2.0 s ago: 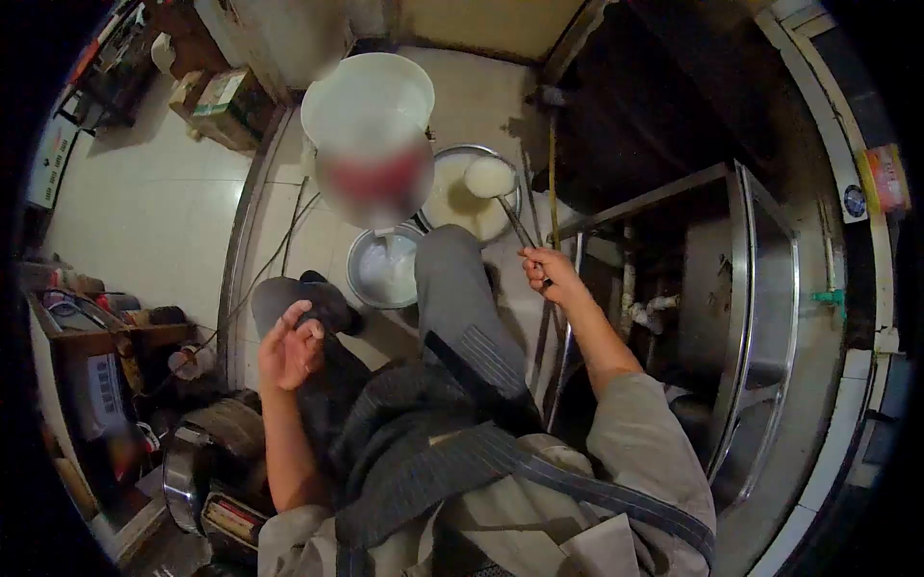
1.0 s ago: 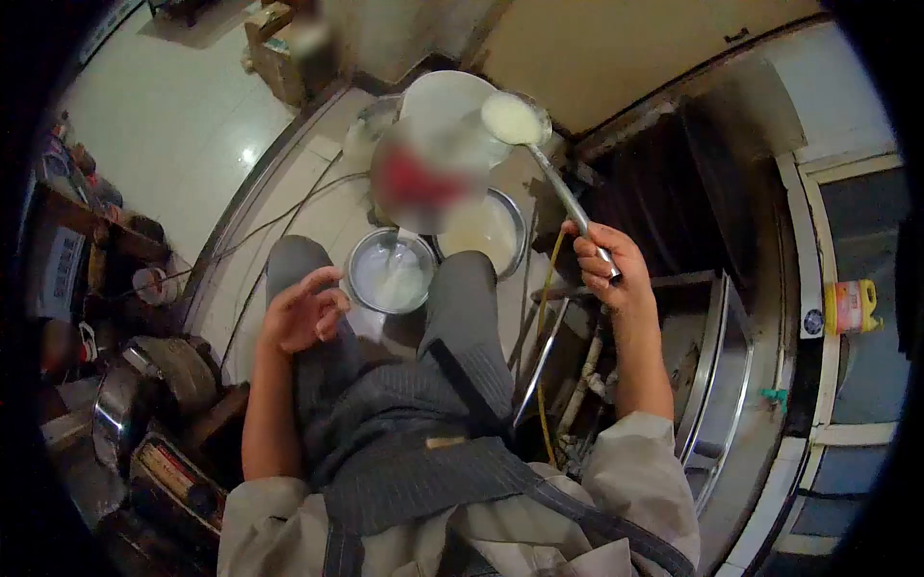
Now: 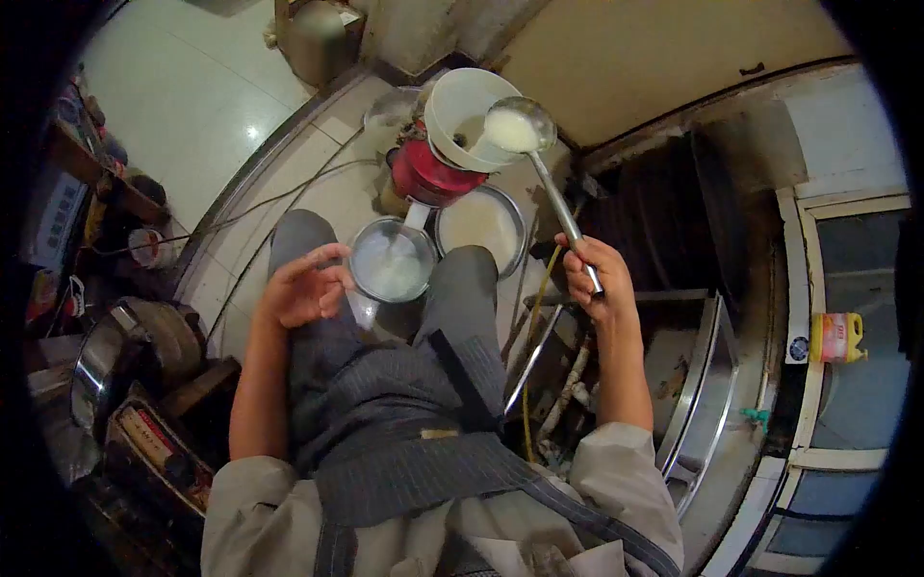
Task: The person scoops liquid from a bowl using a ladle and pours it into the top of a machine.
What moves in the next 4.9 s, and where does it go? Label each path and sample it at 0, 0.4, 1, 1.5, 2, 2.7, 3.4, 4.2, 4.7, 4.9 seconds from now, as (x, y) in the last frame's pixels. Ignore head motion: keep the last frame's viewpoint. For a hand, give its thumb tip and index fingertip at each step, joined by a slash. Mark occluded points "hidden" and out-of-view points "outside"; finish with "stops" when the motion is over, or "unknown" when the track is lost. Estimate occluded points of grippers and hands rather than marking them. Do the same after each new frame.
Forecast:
long-handled steel ladle: (543, 173) (543, 174) (541, 173) (540, 172) (539, 172) (541, 171) (540, 172) (534, 172) (547, 227) (528, 242)

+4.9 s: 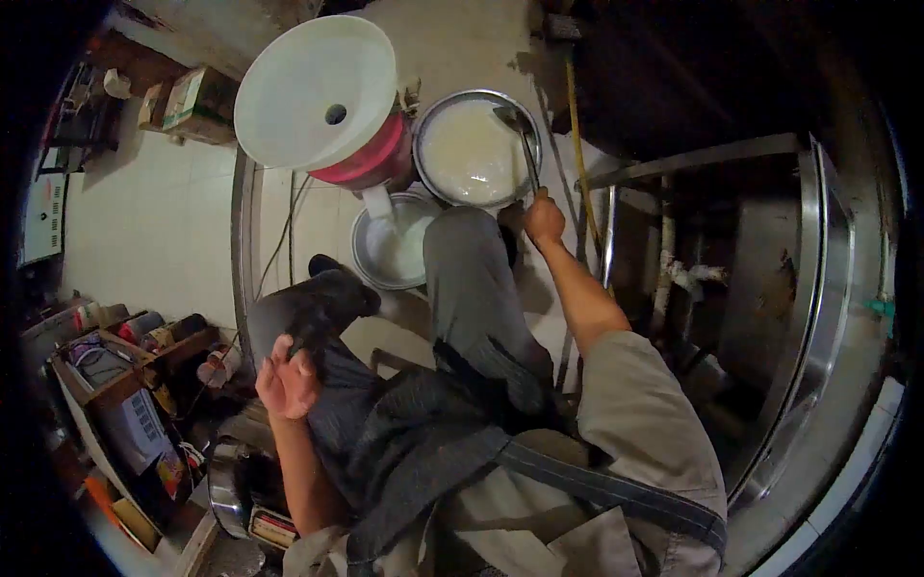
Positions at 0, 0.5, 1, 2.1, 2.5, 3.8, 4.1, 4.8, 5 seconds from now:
long-handled steel ladle: (524, 141) (504, 179) (502, 189) (390, 86) (299, 176) (331, 199) (323, 192) (319, 188) (317, 185)
left hand: (264, 359)/(286, 334) (264, 359)/(284, 330) (289, 358)/(296, 331) (291, 353)/(301, 331) (258, 379)/(283, 357) stops
right hand: (531, 207)/(540, 197) (506, 212)/(509, 223) (522, 233)/(527, 240) (572, 165)/(523, 193) (437, 239)/(420, 250) (442, 266)/(431, 259) (438, 267)/(431, 258) stops

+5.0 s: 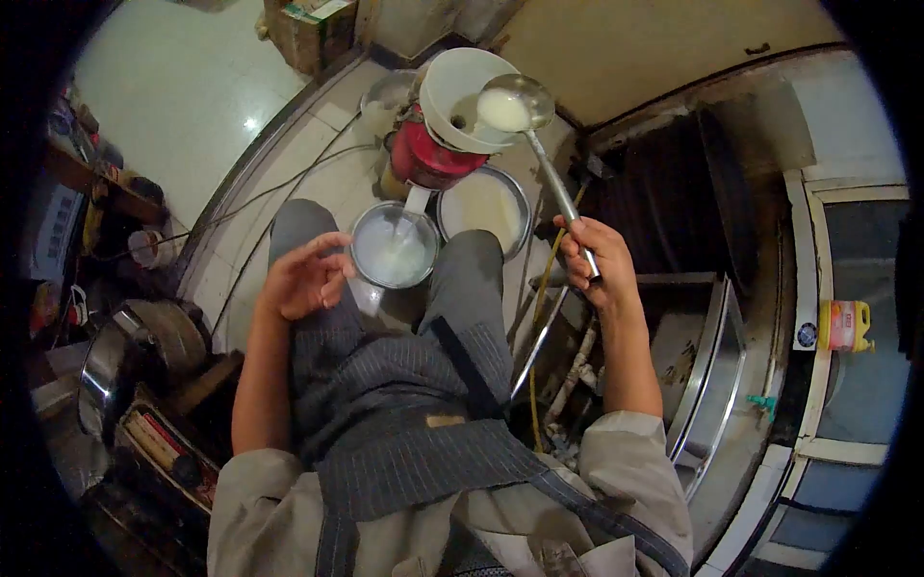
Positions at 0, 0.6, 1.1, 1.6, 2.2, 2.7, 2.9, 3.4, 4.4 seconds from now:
long-handled steel ladle: (541, 153) (541, 150) (542, 149) (541, 150) (536, 157) (543, 161) (573, 183) (512, 241) (546, 234)
left hand: (313, 241)/(348, 239) (311, 241)/(347, 240) (311, 242)/(346, 239) (306, 281)/(382, 260) (340, 576)/outside (499, 541)/(601, 554) (594, 453)/(694, 429) (623, 310)/(655, 352) (338, 260)/(366, 270)
right hand: (577, 221)/(561, 224) (572, 220)/(559, 221) (568, 221)/(555, 220) (560, 224)/(551, 225) (542, 238)/(539, 238) (540, 262)/(546, 243) (544, 256)/(545, 249) (501, 277)/(505, 278) (552, 271)/(547, 274)

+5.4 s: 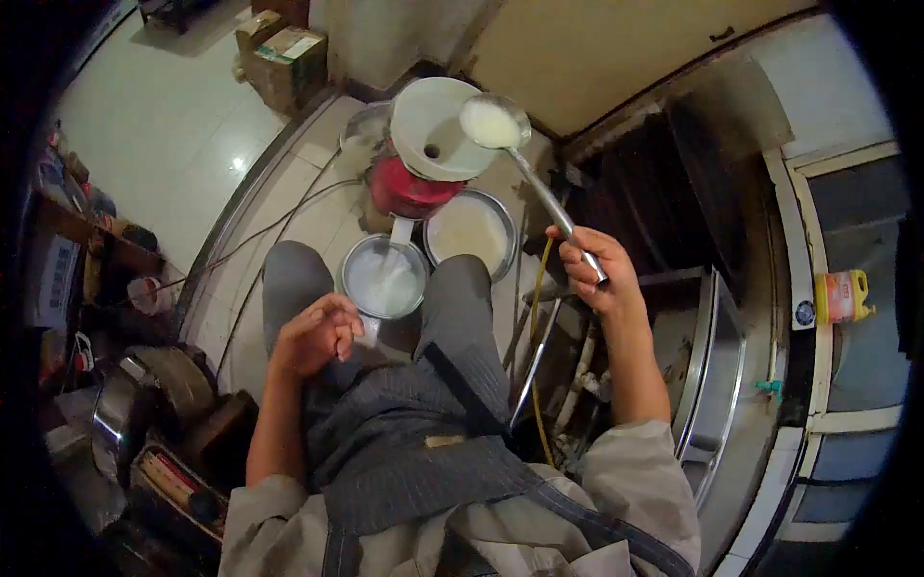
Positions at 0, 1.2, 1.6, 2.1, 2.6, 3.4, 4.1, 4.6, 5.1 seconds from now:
long-handled steel ladle: (525, 169) (509, 180) (507, 178) (507, 175) (508, 172) (512, 172) (545, 188) (512, 244) (497, 255)
left hand: (315, 311)/(349, 309) (314, 315)/(349, 310) (314, 312)/(347, 309) (313, 314)/(349, 309) (314, 313)/(350, 308) (316, 310)/(350, 308) (319, 298)/(352, 296) (299, 302)/(319, 293) (315, 325)/(320, 299)
right hand: (580, 229)/(556, 234) (555, 245)/(540, 249) (551, 244)/(537, 248) (551, 245)/(537, 246) (550, 244)/(536, 243) (538, 252)/(532, 252) (529, 278)/(536, 262) (501, 288)/(509, 285) (493, 282)/(494, 290)

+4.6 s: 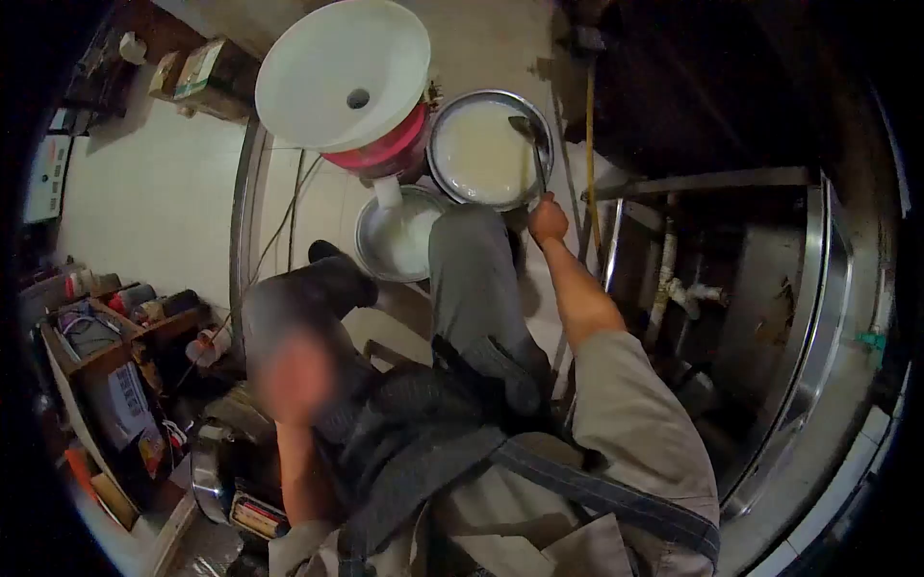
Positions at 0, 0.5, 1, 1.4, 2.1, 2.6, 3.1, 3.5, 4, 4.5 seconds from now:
long-handled steel ladle: (536, 150) (518, 171) (525, 180) (558, 176) (393, 117) (356, 181) (363, 182) (372, 176) (367, 184) (373, 173)
left hand: (281, 352)/(295, 335) (313, 357)/(306, 332) (304, 352)/(299, 341) (323, 367)/(323, 357) (286, 378)/(302, 361) (273, 376)/(302, 360) (270, 376)/(302, 357) (268, 375)/(299, 355) stops
right hand: (537, 211)/(547, 203) (524, 207)/(526, 218) (545, 226)/(546, 232) (601, 232)/(587, 237) (574, 215)/(523, 231) (479, 260)/(463, 259) (483, 258)/(465, 256) (491, 255)/(469, 248) (479, 268)/(470, 259) (482, 263)/(470, 252)

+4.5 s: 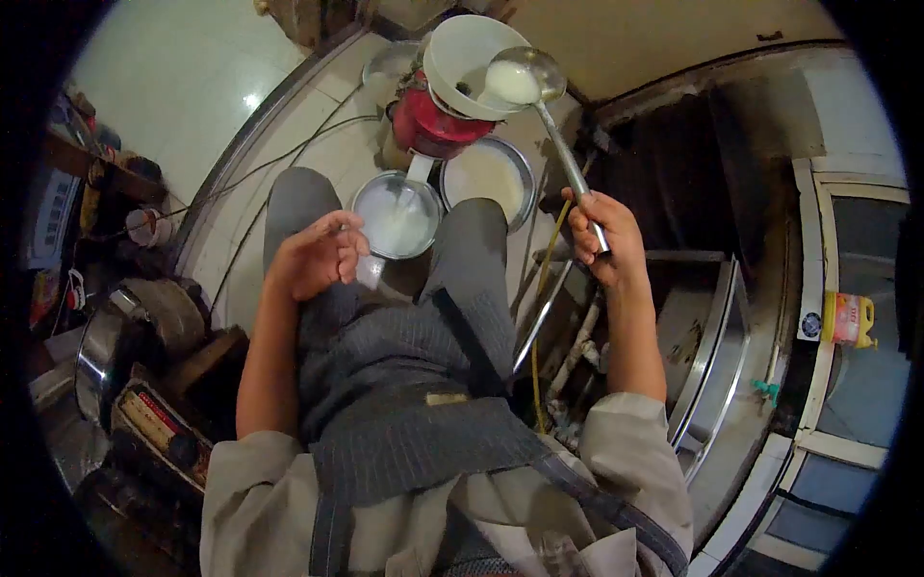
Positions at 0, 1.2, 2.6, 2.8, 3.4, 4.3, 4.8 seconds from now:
long-handled steel ladle: (552, 128) (553, 122) (544, 125) (571, 129) (518, 221) (519, 226) (587, 194)
left hand: (323, 222)/(359, 222) (324, 220)/(359, 222) (337, 217)/(367, 221) (314, 221)/(339, 222) (299, 223)/(317, 220) (331, 231)/(341, 225) (347, 218)/(374, 223)
right hand: (588, 194)/(568, 195) (579, 195)/(567, 195) (547, 224)/(552, 206) (555, 232)/(561, 214) (502, 259)/(507, 258) (515, 259)/(515, 263) (596, 231)/(583, 233)

